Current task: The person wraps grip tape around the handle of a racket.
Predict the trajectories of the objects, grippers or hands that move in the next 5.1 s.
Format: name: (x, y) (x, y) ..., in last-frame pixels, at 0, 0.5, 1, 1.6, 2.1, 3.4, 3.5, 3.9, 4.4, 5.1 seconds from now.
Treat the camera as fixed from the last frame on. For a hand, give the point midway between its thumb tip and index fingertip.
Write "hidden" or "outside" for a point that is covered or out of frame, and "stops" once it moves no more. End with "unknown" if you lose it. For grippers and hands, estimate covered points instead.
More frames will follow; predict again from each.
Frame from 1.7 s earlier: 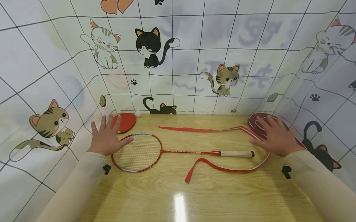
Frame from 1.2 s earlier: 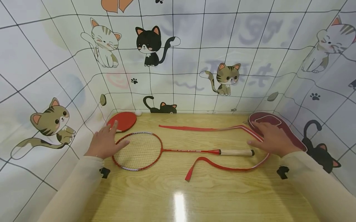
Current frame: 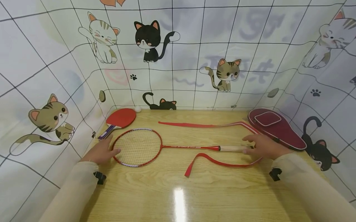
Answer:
red badminton racket: (178, 147) (178, 147) (179, 144) (178, 137) (179, 129) (170, 123) (170, 123) (169, 122) (169, 119) (160, 121)
left hand: (119, 143) (122, 145) (120, 138) (117, 130) (114, 124) (112, 116) (112, 116) (122, 120) (140, 121) (160, 120)
right hand: (244, 146) (242, 150) (244, 149) (245, 143) (243, 143) (227, 148) (226, 148) (224, 148) (221, 148) (213, 151)

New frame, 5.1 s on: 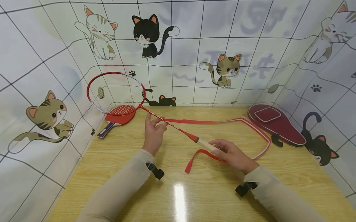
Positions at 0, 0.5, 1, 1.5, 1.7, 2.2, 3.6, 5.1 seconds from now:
left hand: (159, 117) (170, 122) (174, 127) (174, 130) (175, 131) (174, 131) (176, 132) (177, 134)
right hand: (213, 147) (209, 149) (204, 153) (201, 148) (198, 147) (194, 153) (192, 139) (187, 147)

